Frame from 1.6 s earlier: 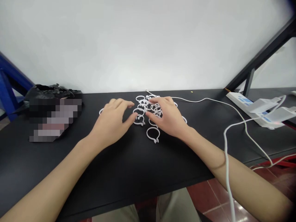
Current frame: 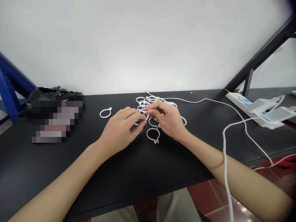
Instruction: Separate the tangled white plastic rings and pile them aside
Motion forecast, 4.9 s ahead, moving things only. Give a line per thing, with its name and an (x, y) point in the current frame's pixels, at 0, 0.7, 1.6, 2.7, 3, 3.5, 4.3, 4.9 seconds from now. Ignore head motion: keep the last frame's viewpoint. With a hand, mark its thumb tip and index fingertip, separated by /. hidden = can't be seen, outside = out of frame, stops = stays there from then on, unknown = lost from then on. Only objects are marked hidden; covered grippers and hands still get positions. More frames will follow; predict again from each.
white plastic ring: (144, 116) (91, 113) (91, 113) (91, 113) (91, 113) (91, 113) (91, 113) hidden
white plastic ring: hidden (138, 118) (144, 119) (93, 111) (93, 111) (93, 111) (93, 111) hidden
white plastic ring: hidden hidden hidden (141, 115) (139, 117) (137, 116) (133, 111) (93, 124)
white plastic ring: (153, 134) (153, 134) (153, 134) (153, 134) (153, 134) (153, 134) (153, 134) (143, 130)
left hand: (144, 121)/(145, 122) (135, 117)/(134, 114) (146, 126)/(143, 127) (143, 127)/(141, 110) (142, 122)/(140, 110) (142, 120)/(139, 108) (136, 116)/(131, 107) (136, 131)/(144, 114)
right hand: (148, 109)/(145, 110) (145, 119)/(143, 118) (147, 111)/(144, 116) (144, 118)/(134, 112) (143, 117)/(137, 114) (145, 112)/(141, 111) (148, 109)/(145, 108) (150, 133)/(146, 131)

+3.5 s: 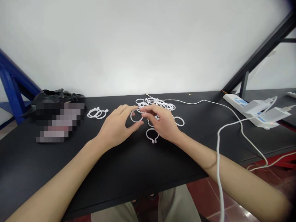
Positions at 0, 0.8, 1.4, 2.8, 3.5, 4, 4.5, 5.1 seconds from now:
white plastic ring: (136, 116) (133, 112) (94, 124) stops
white plastic ring: (152, 134) (152, 134) (142, 130) hidden (87, 116) stops
white plastic ring: hidden hidden (153, 123) (151, 122) (137, 127) (138, 132) (106, 117) (96, 121)
left hand: (141, 121)/(139, 109) (135, 116)/(131, 108) (135, 130)/(143, 115) (109, 118)/(103, 108) (140, 131)/(139, 118) (143, 135)/(141, 124) (111, 118)/(106, 105) (138, 117)/(138, 108)
right hand: (143, 113)/(140, 111) (146, 110)/(144, 108) (149, 133)/(145, 131) (154, 114)/(155, 117) (144, 125)/(138, 125) (141, 127)/(141, 132) (144, 115)/(146, 112) (145, 113)/(144, 114)

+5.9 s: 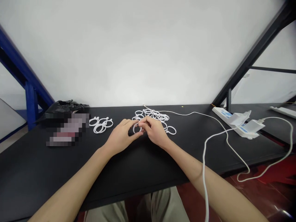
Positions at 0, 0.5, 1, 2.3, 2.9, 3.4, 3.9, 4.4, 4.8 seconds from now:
white plastic ring: (137, 128) (110, 115) hidden hidden hidden hidden hidden hidden hidden
white plastic ring: hidden (136, 119) (133, 125) (130, 128) stops
white plastic ring: hidden hidden hidden (137, 127) (132, 119) (125, 113) (122, 114) (123, 114) (131, 116)
white plastic ring: hidden hidden hidden (137, 123) (137, 123) (139, 124) (140, 126) (137, 128) (137, 131)
left hand: (141, 133)/(141, 124) (115, 117)/(112, 108) (128, 125)/(130, 121) (134, 127)/(134, 126) (132, 120)/(130, 120) (128, 116)/(126, 118) (127, 115)/(122, 117) (130, 119)/(128, 119) (132, 122)/(129, 119)
right hand: (140, 123)/(140, 127) (141, 123)/(141, 120) (139, 125)/(137, 126) (141, 118)/(140, 116) (140, 120)/(140, 119) (141, 122)/(143, 122) (141, 120)/(141, 123) (135, 126)/(135, 127) (136, 126)/(136, 126)

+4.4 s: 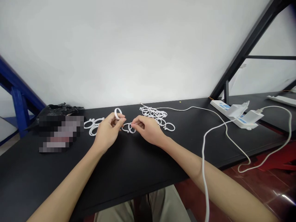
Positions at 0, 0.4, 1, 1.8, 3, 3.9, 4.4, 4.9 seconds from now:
white plastic ring: (118, 114) (127, 115) (143, 108) (142, 110) hidden hidden hidden hidden
white plastic ring: (132, 128) (132, 130) (136, 130) (100, 120) hidden hidden hidden hidden
left hand: (125, 118)/(124, 118) (128, 121)/(125, 118) (139, 134)/(138, 130) (102, 118)/(99, 120) (103, 121)/(98, 120) (109, 122)/(107, 119) (133, 133)/(131, 119) (133, 132)/(133, 122)
right hand: (132, 126)/(132, 126) (133, 126)/(132, 125) (141, 113)/(141, 114) (142, 117)/(144, 112) (127, 134)/(129, 130) (136, 127)/(132, 125) (136, 125)/(130, 126) (132, 125)/(130, 128)

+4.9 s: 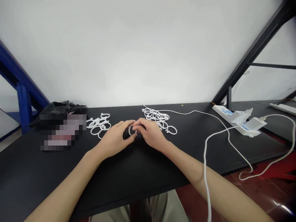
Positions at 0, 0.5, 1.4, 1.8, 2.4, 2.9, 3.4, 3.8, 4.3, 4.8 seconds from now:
white plastic ring: (132, 130) (114, 117) hidden hidden hidden hidden hidden hidden hidden hidden
white plastic ring: hidden hidden (132, 120) (137, 128) (109, 118) hidden hidden hidden hidden hidden
white plastic ring: hidden hidden hidden hidden (150, 123) (148, 124) (135, 129) (135, 131) (111, 123) hidden
left hand: (135, 134)/(136, 123) (117, 121)/(115, 111) (132, 125)/(131, 127) (136, 132)/(136, 137) (115, 120)/(114, 122) (111, 120)/(109, 122) (138, 134)/(136, 122) (139, 133)/(138, 127) (115, 124)/(113, 116) (127, 127)/(127, 125)
right hand: (135, 126)/(133, 129) (142, 120)/(142, 118) (135, 128)/(135, 121) (138, 122)/(137, 126) (145, 116)/(145, 117) (148, 123)/(152, 122) (135, 128)/(138, 127) (135, 125)/(137, 128) (153, 114)/(156, 118) (152, 119)/(154, 120)

